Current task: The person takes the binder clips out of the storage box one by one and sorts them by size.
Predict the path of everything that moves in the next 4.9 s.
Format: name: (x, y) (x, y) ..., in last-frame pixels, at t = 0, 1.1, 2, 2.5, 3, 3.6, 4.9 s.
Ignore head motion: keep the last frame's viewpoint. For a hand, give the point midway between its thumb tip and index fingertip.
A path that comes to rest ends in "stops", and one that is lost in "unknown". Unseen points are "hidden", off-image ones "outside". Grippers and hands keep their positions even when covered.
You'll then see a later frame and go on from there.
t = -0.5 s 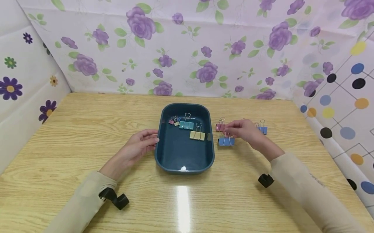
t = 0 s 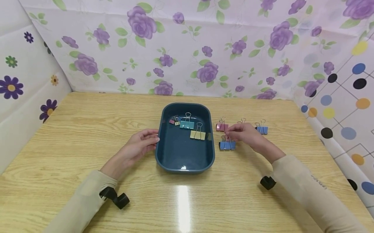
large yellow binder clip: (198, 135) (198, 135) (198, 135) (198, 135) (198, 135) (197, 134) (191, 141)
right hand: (223, 132) (225, 128) (217, 122) (206, 117) (198, 119) (195, 121) (188, 129)

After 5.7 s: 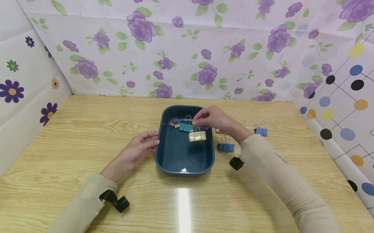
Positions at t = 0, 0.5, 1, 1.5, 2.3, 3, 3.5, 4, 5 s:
large yellow binder clip: (198, 136) (206, 129) (222, 125) (236, 128) (246, 143) (246, 147) stops
right hand: (191, 123) (200, 115) (217, 112) (230, 115) (240, 130) (239, 133) (239, 134) (240, 129) (216, 98)

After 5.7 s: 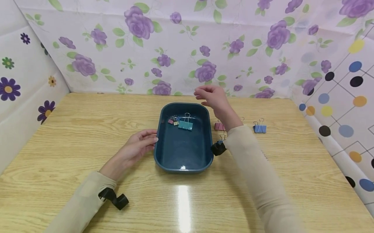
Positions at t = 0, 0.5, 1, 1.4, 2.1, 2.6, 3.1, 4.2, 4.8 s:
large teal binder clip: (185, 125) (185, 125) (185, 125) (186, 125) (185, 126) (184, 125) (185, 116) (217, 122) (243, 122)
right hand: (194, 91) (186, 99) (183, 108) (184, 113) (182, 115) (181, 114) (180, 105) (212, 110) (239, 109)

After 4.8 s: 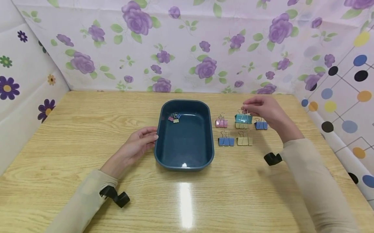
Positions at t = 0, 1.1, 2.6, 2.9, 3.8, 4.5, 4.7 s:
large teal binder clip: (244, 119) (268, 136) (267, 142) stops
right hand: (240, 106) (263, 123) (266, 121) (259, 115) (217, 92) (182, 89) (176, 94)

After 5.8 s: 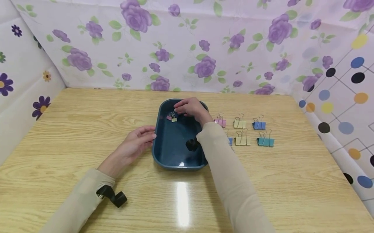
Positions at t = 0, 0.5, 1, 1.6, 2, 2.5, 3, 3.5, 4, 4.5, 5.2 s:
small yellow binder clip: (174, 120) (174, 120) (174, 121) (174, 122) (172, 120) (178, 111) (189, 107) (203, 115) (217, 132) (225, 149) (226, 158)
right hand: (173, 108) (173, 112) (171, 115) (171, 117) (169, 114) (174, 105) (185, 101) (199, 109) (213, 126) (220, 141) (222, 151)

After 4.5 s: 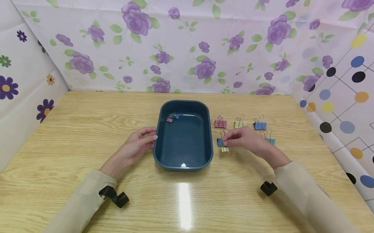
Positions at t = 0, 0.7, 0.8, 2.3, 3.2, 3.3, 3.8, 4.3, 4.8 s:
small yellow binder clip: (225, 150) (226, 158) (226, 158) (225, 159) (225, 159) (225, 159) hidden hidden hidden
right hand: (220, 142) (223, 151) (223, 152) (215, 108) (178, 94) (176, 96) (174, 107) (172, 111) (171, 113)

